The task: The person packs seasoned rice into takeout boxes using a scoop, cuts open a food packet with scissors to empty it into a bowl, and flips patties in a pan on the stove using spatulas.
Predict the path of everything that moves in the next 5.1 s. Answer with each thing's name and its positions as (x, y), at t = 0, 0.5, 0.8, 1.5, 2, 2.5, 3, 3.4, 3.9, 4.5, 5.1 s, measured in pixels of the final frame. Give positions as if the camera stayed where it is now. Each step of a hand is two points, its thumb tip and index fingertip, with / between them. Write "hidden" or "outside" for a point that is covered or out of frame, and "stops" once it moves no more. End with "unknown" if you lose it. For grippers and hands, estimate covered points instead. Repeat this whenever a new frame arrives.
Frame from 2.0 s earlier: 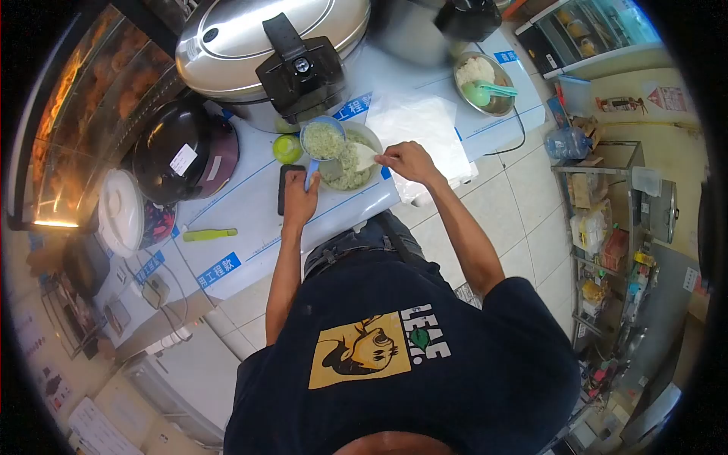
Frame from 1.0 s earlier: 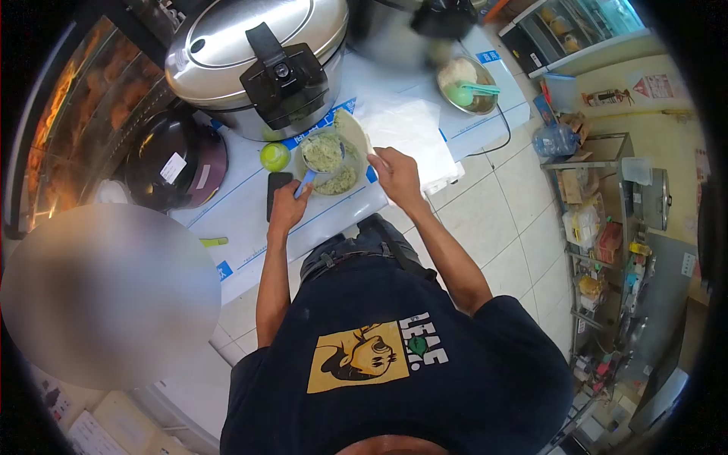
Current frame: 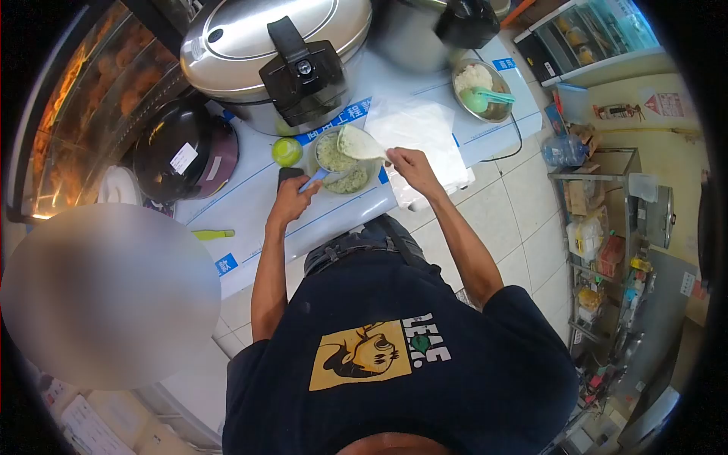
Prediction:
blue plastic scoop: (333, 155) (334, 160) (333, 162) (326, 141) (323, 140) (320, 142) (309, 140) (310, 153) (331, 169) (334, 179) (332, 176)
white rice paddle: (361, 144) (349, 160) (345, 160) (363, 147) (345, 162) (329, 178) (346, 180) (360, 183) (349, 161) (342, 166) (352, 166)
left hand: (319, 183)/(312, 192) (325, 183)/(317, 193) (322, 185)/(314, 192) (310, 168)/(306, 173) (311, 169)/(307, 179) (313, 173)/(312, 176) (304, 173)/(304, 176) (298, 186)/(296, 193) (312, 197)/(304, 205) stops
right hand: (388, 155)/(387, 163) (377, 165)/(376, 171) (371, 167)/(373, 171) (359, 174)/(362, 173) (357, 165)/(359, 164) (336, 178)/(343, 182) (364, 178)/(364, 187) (385, 188)/(382, 197) (364, 187)/(371, 189) (367, 178)/(365, 188) (383, 174)/(377, 189)

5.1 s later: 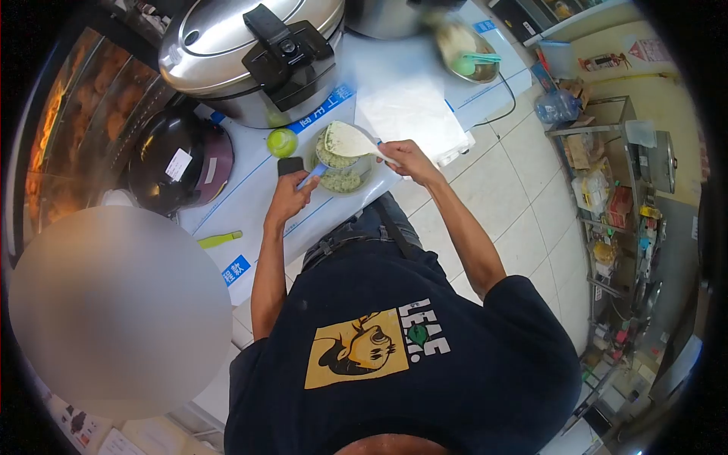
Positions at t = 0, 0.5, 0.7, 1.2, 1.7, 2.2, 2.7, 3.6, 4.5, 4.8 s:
blue plastic scoop: (332, 156) (327, 160) (326, 170) (332, 170) (326, 177) (276, 267) (226, 384) (117, 381) (104, 351) (103, 352)
white rice paddle: (350, 142) (337, 155) (338, 165) (343, 150) (339, 158) (336, 185) hidden hidden hidden hidden
left hand: (319, 177)/(313, 190) (319, 179)/(314, 188) (318, 188)/(312, 196) (312, 195)/(304, 205) (319, 208)/(312, 209) (297, 299)/(302, 299) (249, 395)/(258, 393) (131, 396)/(133, 391) (41, 312)/(42, 309) (42, 307)/(43, 306)
right hand: (383, 145)/(380, 161) (370, 157)/(368, 171) (368, 168)/(370, 179) (372, 157)/(374, 173) (374, 154)/(374, 166) (342, 161)/(352, 140) outside (128, 388)/(130, 385) (111, 362)/(111, 356) (110, 363)/(111, 358)

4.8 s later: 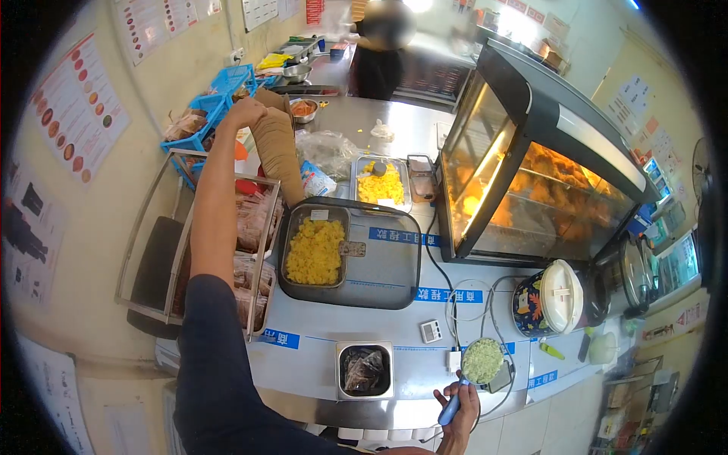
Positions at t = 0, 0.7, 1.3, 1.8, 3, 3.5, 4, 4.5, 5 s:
blue plastic scoop: (480, 364) (476, 368) (476, 369) (478, 370) (494, 375) (528, 420) (575, 437) (586, 380) (581, 382)
brown paper takeout box: (270, 105) (270, 103) (258, 112) (271, 116) (252, 57) (584, 332) (565, 388) (579, 383) (569, 384)
brown paper takeout box: hidden hidden (268, 139) (266, 153) (248, 118) (526, 404) (540, 415) (566, 407) (561, 408)
left hand: (262, 113)/(258, 116) (266, 118)/(263, 111) (262, 83)/(257, 89) (269, 114)/(267, 120) (252, 63)/(246, 46) (543, 371)/(566, 359) (555, 398)/(559, 398) (573, 387)/(577, 380) (566, 385)/(561, 387)
right hand: (465, 385)/(460, 379) (461, 390)/(456, 379) (462, 391)/(456, 389) (465, 391)/(459, 385) (480, 397)/(472, 396) (515, 440)/(510, 439) (567, 450)/(563, 448) (584, 393)/(580, 393) (584, 393)/(580, 394)

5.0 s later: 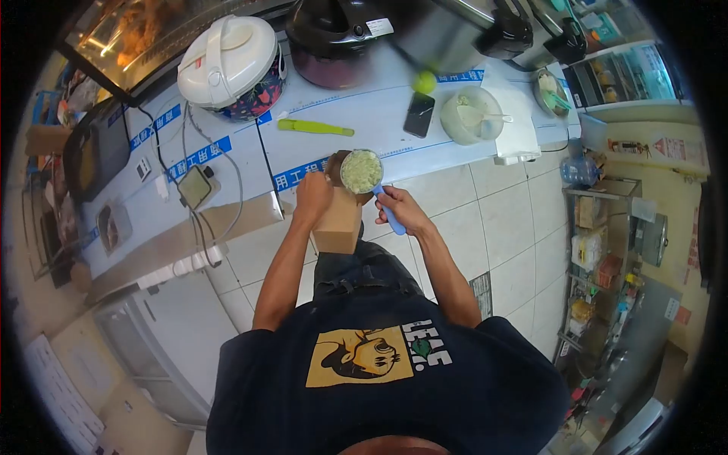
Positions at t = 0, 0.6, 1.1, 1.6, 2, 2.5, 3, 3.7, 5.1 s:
blue plastic scoop: (362, 173) (352, 169) (337, 168) (343, 174) (335, 182) (348, 171) (396, 160) (413, 99) (410, 131)
brown paper takeout box: (337, 223) (347, 232) (331, 221) (329, 228) (334, 229) (327, 229) (262, 201) (306, 119) (377, 97)
left hand: (328, 180)/(325, 184) (334, 190)/(327, 193) (322, 184)/(317, 186) (324, 183)/(319, 190) (321, 180)/(318, 188) (323, 185)/(317, 194) (266, 195)/(256, 198) (293, 148)/(301, 140) (421, 141)/(406, 146)
right hand: (380, 195)/(374, 198) (360, 184)/(369, 182) (355, 182)/(362, 174) (369, 183)/(378, 187) (354, 178)/(362, 179) (381, 172)/(394, 182) (409, 189)/(393, 191) (409, 125)/(399, 131) (494, 116)/(502, 108)

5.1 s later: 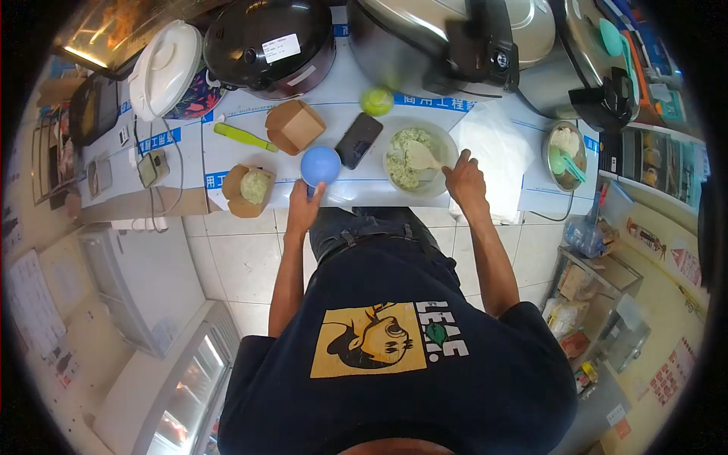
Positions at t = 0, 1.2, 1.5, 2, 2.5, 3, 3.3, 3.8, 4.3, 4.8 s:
blue plastic scoop: (320, 166) (320, 151) (333, 162) (380, 120) (396, 158) (405, 152) (405, 139) (415, 114) (399, 105) (400, 119)
white rice paddle: (422, 157) (435, 156) (436, 145) (424, 144) (446, 144) (446, 170) (443, 167) (437, 162) (425, 151) (443, 153)
left hand: (323, 183)/(314, 181) (311, 182)/(300, 172) (341, 184)/(330, 172) (391, 147)/(388, 138) (400, 161)/(404, 147) (408, 156)/(413, 142) (405, 152)/(402, 141) (402, 147)/(397, 134) (406, 138)/(399, 121) (381, 145)/(369, 139)
right hand: (445, 169)/(463, 161) (459, 165)/(458, 164) (442, 167)/(445, 162) (428, 170)/(425, 164) (450, 170)/(451, 159) (451, 187)/(452, 187) (443, 184)/(442, 183) (438, 170)/(447, 177) (429, 153)/(437, 160) (459, 167)/(464, 173)

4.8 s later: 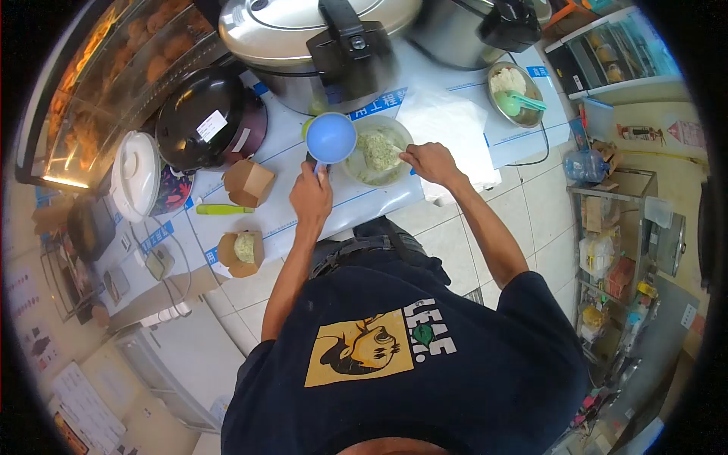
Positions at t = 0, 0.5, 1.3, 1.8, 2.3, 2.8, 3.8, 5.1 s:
blue plastic scoop: (330, 139) (357, 151) (382, 150) (380, 154) (364, 136) (366, 121) (363, 157) (379, 143)
white rice paddle: (386, 150) (405, 152) (415, 142) (398, 147) (413, 149) (387, 158) (392, 170) (393, 172)
left hand: (323, 168)/(313, 168) (337, 176)/(326, 168) (366, 177)/(355, 174) (362, 178)/(352, 176) (354, 167)/(341, 165) (355, 160)/(349, 148) (363, 158)/(356, 146) (360, 155)/(354, 144)
right hand: (403, 155)/(413, 158) (427, 159)/(435, 164) (427, 171)/(430, 170) (417, 165)/(416, 168) (431, 169)/(430, 168) (394, 165)/(394, 164) (403, 177)/(404, 176) (409, 171)/(414, 172)

